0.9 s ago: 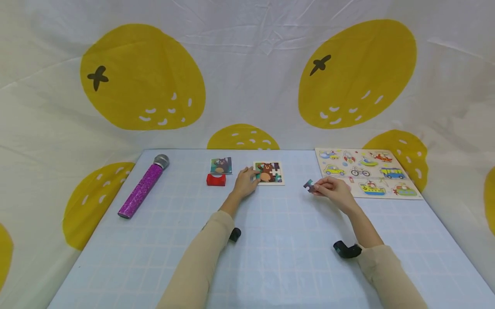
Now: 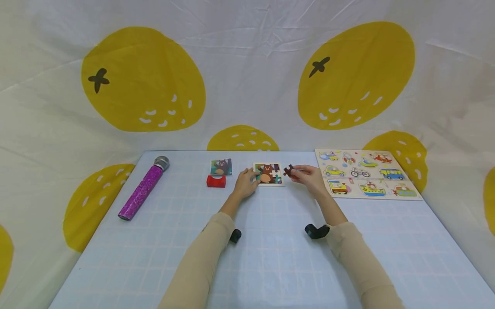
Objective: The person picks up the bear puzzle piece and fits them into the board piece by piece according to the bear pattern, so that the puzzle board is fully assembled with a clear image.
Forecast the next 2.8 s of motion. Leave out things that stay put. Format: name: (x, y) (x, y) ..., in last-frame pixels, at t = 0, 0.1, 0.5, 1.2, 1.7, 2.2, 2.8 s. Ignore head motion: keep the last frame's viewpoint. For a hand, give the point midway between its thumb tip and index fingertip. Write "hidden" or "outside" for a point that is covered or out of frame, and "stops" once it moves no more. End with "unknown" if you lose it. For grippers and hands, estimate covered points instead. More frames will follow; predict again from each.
bear jigsaw puzzle piece: (289, 171) (286, 171) (281, 168) (277, 170) stops
right hand: (293, 170) (290, 170) (285, 168) (278, 171) stops

